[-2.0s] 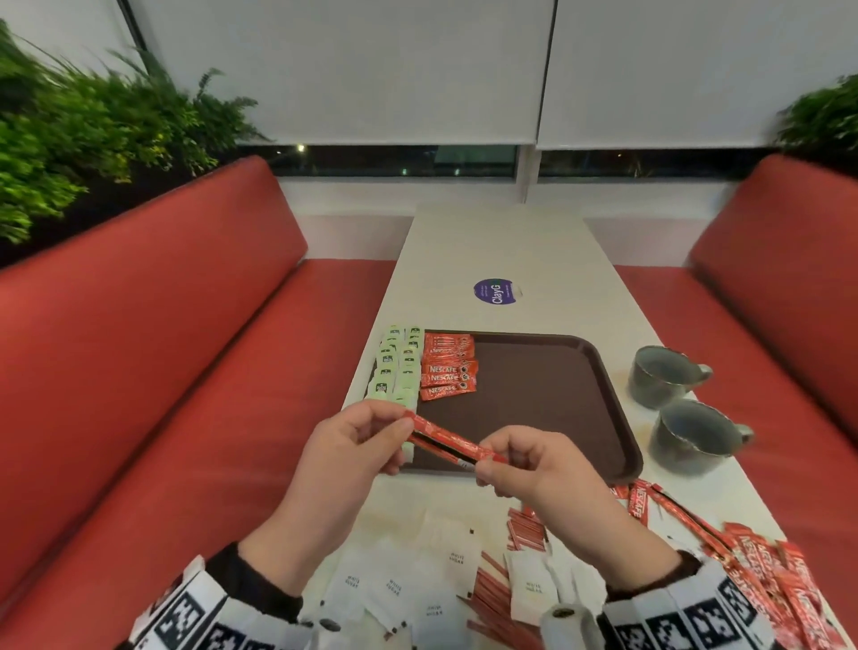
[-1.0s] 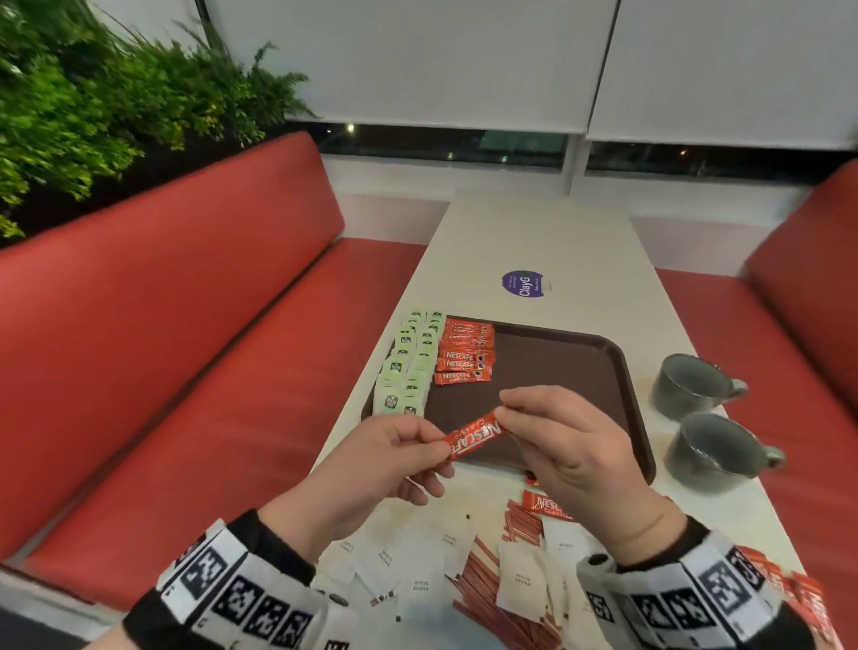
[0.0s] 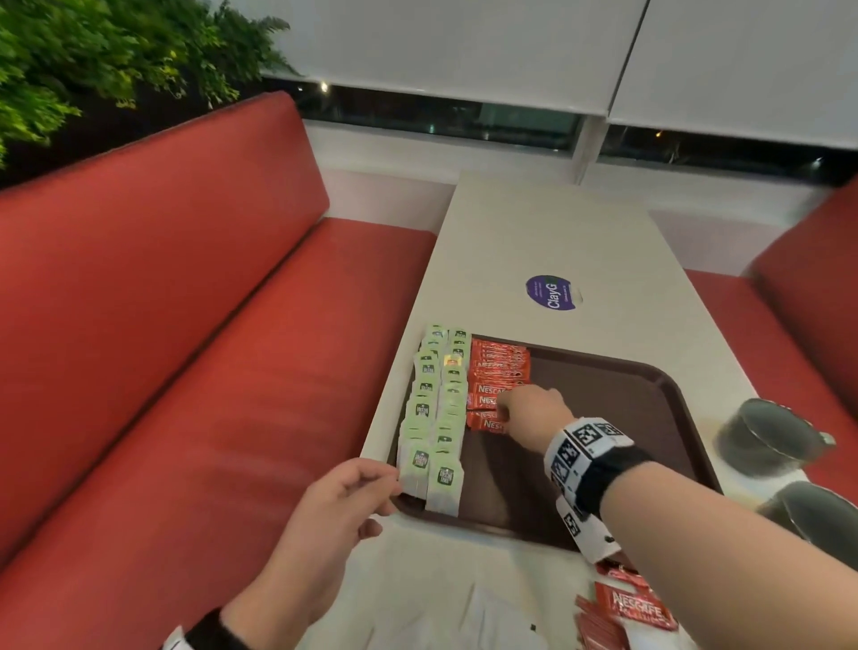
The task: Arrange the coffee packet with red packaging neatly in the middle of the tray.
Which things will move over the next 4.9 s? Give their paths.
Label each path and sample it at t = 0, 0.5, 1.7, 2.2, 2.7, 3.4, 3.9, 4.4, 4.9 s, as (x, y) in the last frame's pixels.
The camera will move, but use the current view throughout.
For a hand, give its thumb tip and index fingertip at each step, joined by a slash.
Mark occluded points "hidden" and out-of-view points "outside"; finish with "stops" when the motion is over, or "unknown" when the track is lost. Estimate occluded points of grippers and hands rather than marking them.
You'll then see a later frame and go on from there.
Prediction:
red Nescafe coffee stick: hidden hidden hidden hidden hidden hidden outside (802, 648) (618, 503)
bunch of red coffee sticks: hidden hidden outside outside outside (820, 616) (588, 553) (598, 614) (516, 539)
left hand: (394, 485)/(400, 485) (397, 485)/(405, 489) (564, 603)/(572, 613) outside outside outside/(839, 582) (606, 491)/(606, 478) (666, 546)/(682, 572) (571, 516)/(566, 498)
right hand: (515, 417)/(502, 420) (507, 401)/(496, 402) outside outside outside outside (747, 612)/(717, 594) (686, 477)/(680, 468) (561, 490)/(559, 493)

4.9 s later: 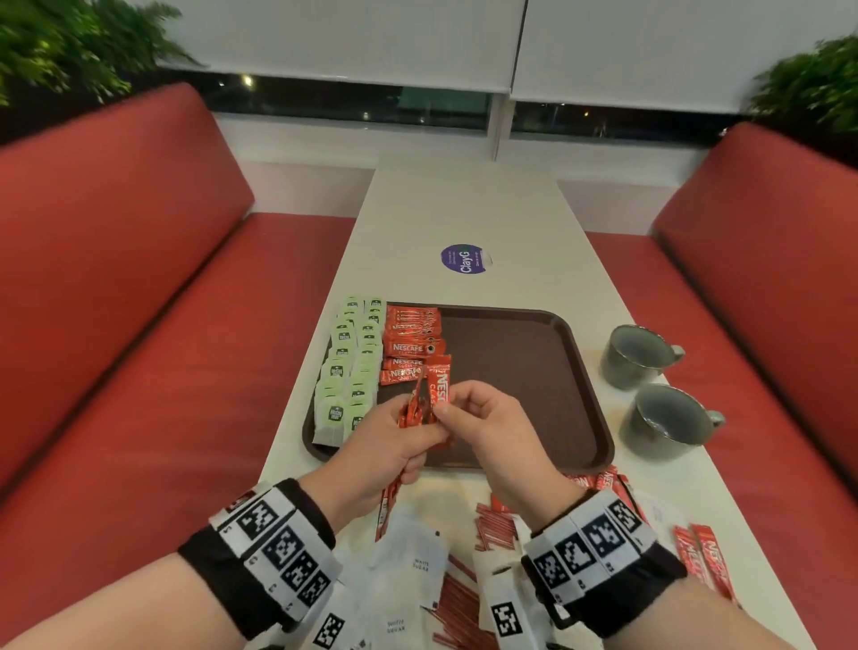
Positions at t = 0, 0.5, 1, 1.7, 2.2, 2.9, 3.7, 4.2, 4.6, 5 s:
red Nescafe coffee stick: (438, 386) (412, 366) (392, 355) (396, 363) (396, 363) (396, 363) (396, 363) (399, 368) (405, 376) (405, 376)
bunch of red coffee sticks: (402, 453) (284, 484) (266, 472) (265, 468) (256, 469) (263, 474) (263, 473) (264, 473) (294, 446) (335, 461)
left hand: (447, 428)/(445, 415) (329, 444)/(325, 442) (305, 437)/(304, 433) (304, 434)/(301, 429) (294, 437)/(291, 429) (302, 442)/(299, 435) (303, 442)/(299, 433) (304, 440)/(301, 433) (322, 408)/(325, 406) (388, 425)/(379, 412)
right hand: (436, 407)/(434, 409) (435, 375)/(434, 379) (422, 359)/(416, 362) (419, 340)/(413, 337) (405, 346)/(410, 347) (408, 351)/(408, 347) (421, 337)/(410, 340) (409, 378)/(414, 363) (391, 353)/(402, 345) (363, 414)/(372, 409)

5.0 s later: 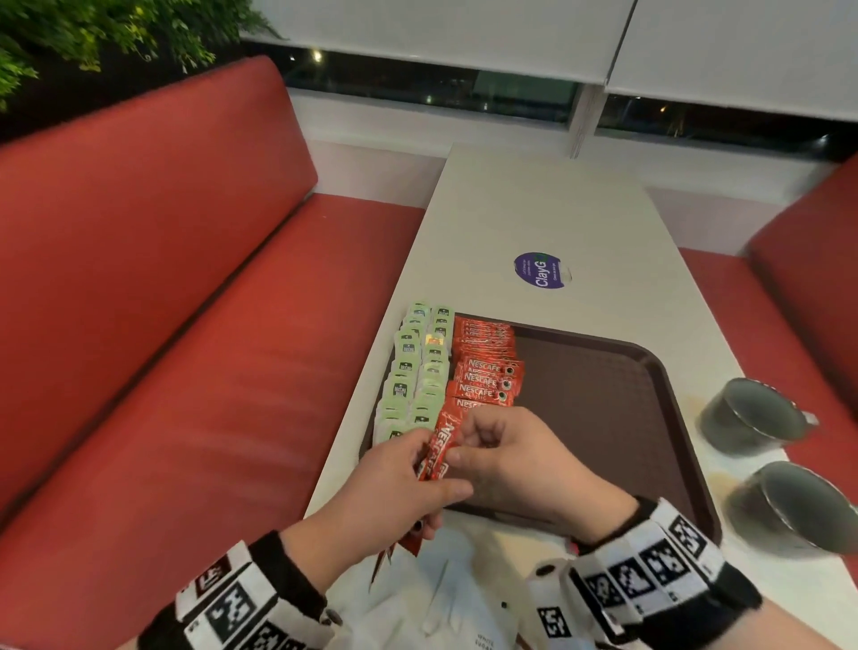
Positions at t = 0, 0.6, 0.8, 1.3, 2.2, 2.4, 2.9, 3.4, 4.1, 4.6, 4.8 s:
red Nescafe coffee stick: (438, 442) (505, 469) (498, 442) (502, 387) (477, 408) (471, 414) hidden hidden hidden hidden hidden
red Nescafe coffee stick: hidden (449, 451) (434, 433) (400, 455) (384, 456) (385, 454) (438, 441) (470, 417) (466, 427) (476, 420) (480, 418)
red Nescafe coffee stick: hidden hidden hidden hidden hidden hidden hidden hidden (363, 489) (420, 440) (431, 456)
red Nescafe coffee stick: hidden hidden hidden hidden hidden hidden hidden hidden (355, 536) (417, 524) (406, 546)
bunch of red coffee sticks: (405, 516) (398, 553) (401, 543) (366, 555) (349, 557) (346, 554) (365, 573) (320, 595) hidden hidden hidden
left hand: (467, 480)/(457, 461) (477, 497)/(458, 483) (468, 472)/(449, 462) (421, 460)/(420, 467) (400, 458)/(407, 469) (396, 461)/(407, 458) (444, 470)/(452, 470) (396, 480)/(400, 491) (368, 412)/(389, 421) (390, 373)/(428, 375) (399, 395)/(437, 402)
right hand: (438, 461)/(450, 457) (536, 442)/(541, 450) (524, 447)/(529, 443) (510, 396)/(511, 393) (490, 395)/(484, 397) (477, 385)/(476, 392) (429, 438)/(447, 449) (479, 410)/(478, 414) (449, 391)/(452, 404) (451, 436)/(448, 471) (462, 452)/(459, 476)

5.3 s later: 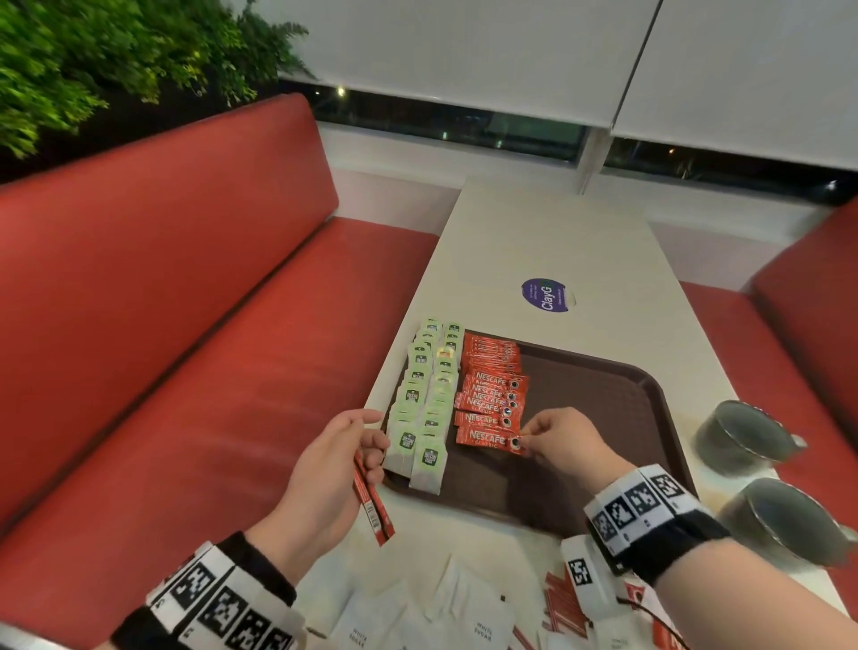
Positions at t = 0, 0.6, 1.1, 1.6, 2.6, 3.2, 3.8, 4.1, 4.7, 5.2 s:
red Nescafe coffee stick: (369, 497) (401, 456) (483, 422) (490, 433) (478, 461) (483, 472) (483, 472) (478, 458) stops
left hand: (362, 422)/(384, 417) (364, 380)/(395, 374) (441, 390)/(459, 407) (440, 436)/(442, 429) (390, 451)/(390, 447) (382, 454)/(384, 453) (367, 458)/(369, 456) (380, 459)/(380, 455) (376, 461)/(375, 458) (364, 457)/(365, 456)
right hand: (524, 441)/(522, 445) (501, 414)/(508, 427) (501, 431)/(504, 430) (498, 451)/(496, 431) (480, 445)/(480, 450) (529, 395)/(523, 401) (495, 457)/(494, 438) (496, 463)/(492, 453) (499, 422)/(494, 419) (509, 394)/(511, 391)

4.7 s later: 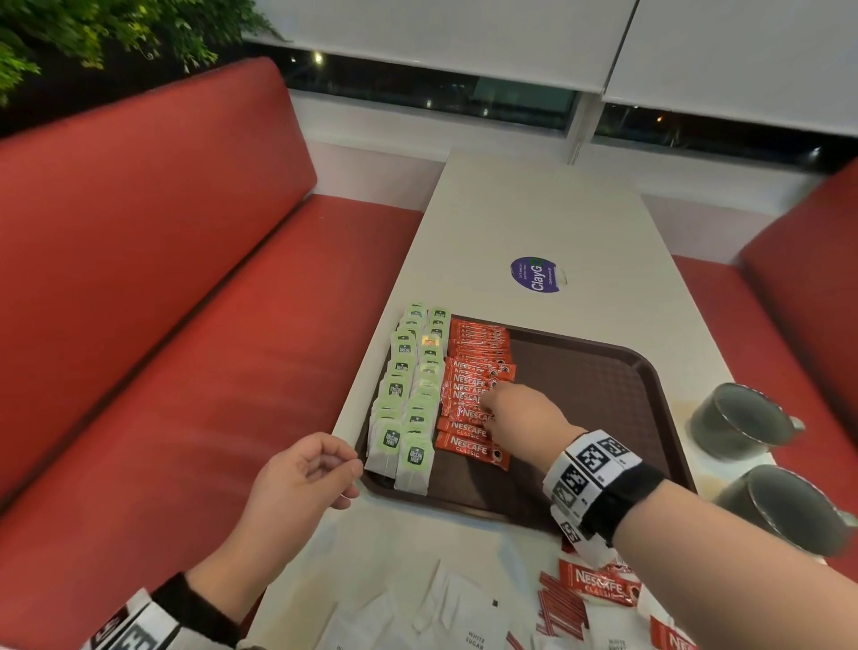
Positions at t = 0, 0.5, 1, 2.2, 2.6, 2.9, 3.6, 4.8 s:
bunch of red coffee sticks: hidden hidden outside outside outside (715, 629) (527, 627) (420, 582)
red Nescafe coffee stick: hidden hidden (748, 627) (748, 627) (748, 627) (748, 627) (741, 576) (531, 528)
left hand: (354, 467)/(354, 464) (341, 463)/(342, 463) (502, 551)/(512, 559) (717, 637)/(732, 633) outside (704, 576)/(727, 620) (568, 600)/(534, 589) (457, 520)/(458, 538)
right hand: (488, 414)/(483, 411) (497, 388)/(500, 384) outside outside outside outside/(667, 640) (756, 611)/(736, 606) (529, 549)/(513, 549)

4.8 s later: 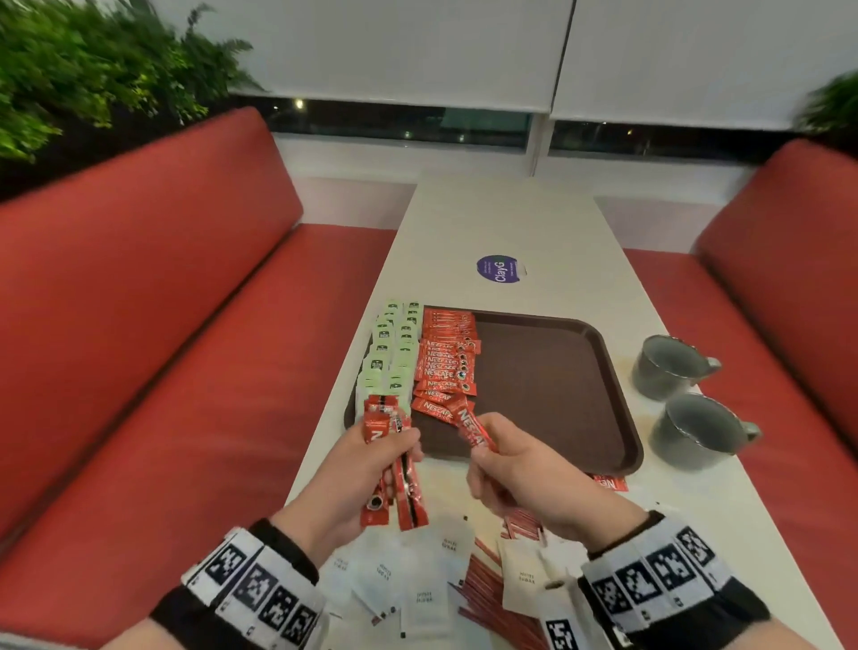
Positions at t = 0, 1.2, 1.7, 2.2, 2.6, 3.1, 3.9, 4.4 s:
bunch of red coffee sticks: (387, 462) (261, 473) (279, 454) (343, 411) (353, 408) (380, 405) (320, 418) (342, 416)
red Nescafe coffee stick: (473, 429) (437, 410) (435, 412) hidden hidden hidden hidden hidden
red Nescafe coffee stick: (408, 482) (291, 487) (307, 467) (382, 415) (408, 409) (411, 428) (439, 414) (436, 411)
red Nescafe coffee stick: hidden hidden hidden hidden hidden hidden (323, 437) (348, 433)
left hand: (418, 430)/(419, 441) (295, 445)/(297, 442) (309, 431)/(312, 425) (376, 389)/(373, 389) (397, 403)/(394, 396) (394, 429)/(399, 417) (339, 408)/(344, 397) (359, 399)/(364, 396)
right hand: (475, 448)/(462, 448) (452, 407)/(451, 407) (452, 400)/(451, 398) (380, 423)/(381, 419) (433, 393)/(431, 393) (432, 412)/(420, 402) (469, 408)/(462, 415) (465, 404)/(460, 404)

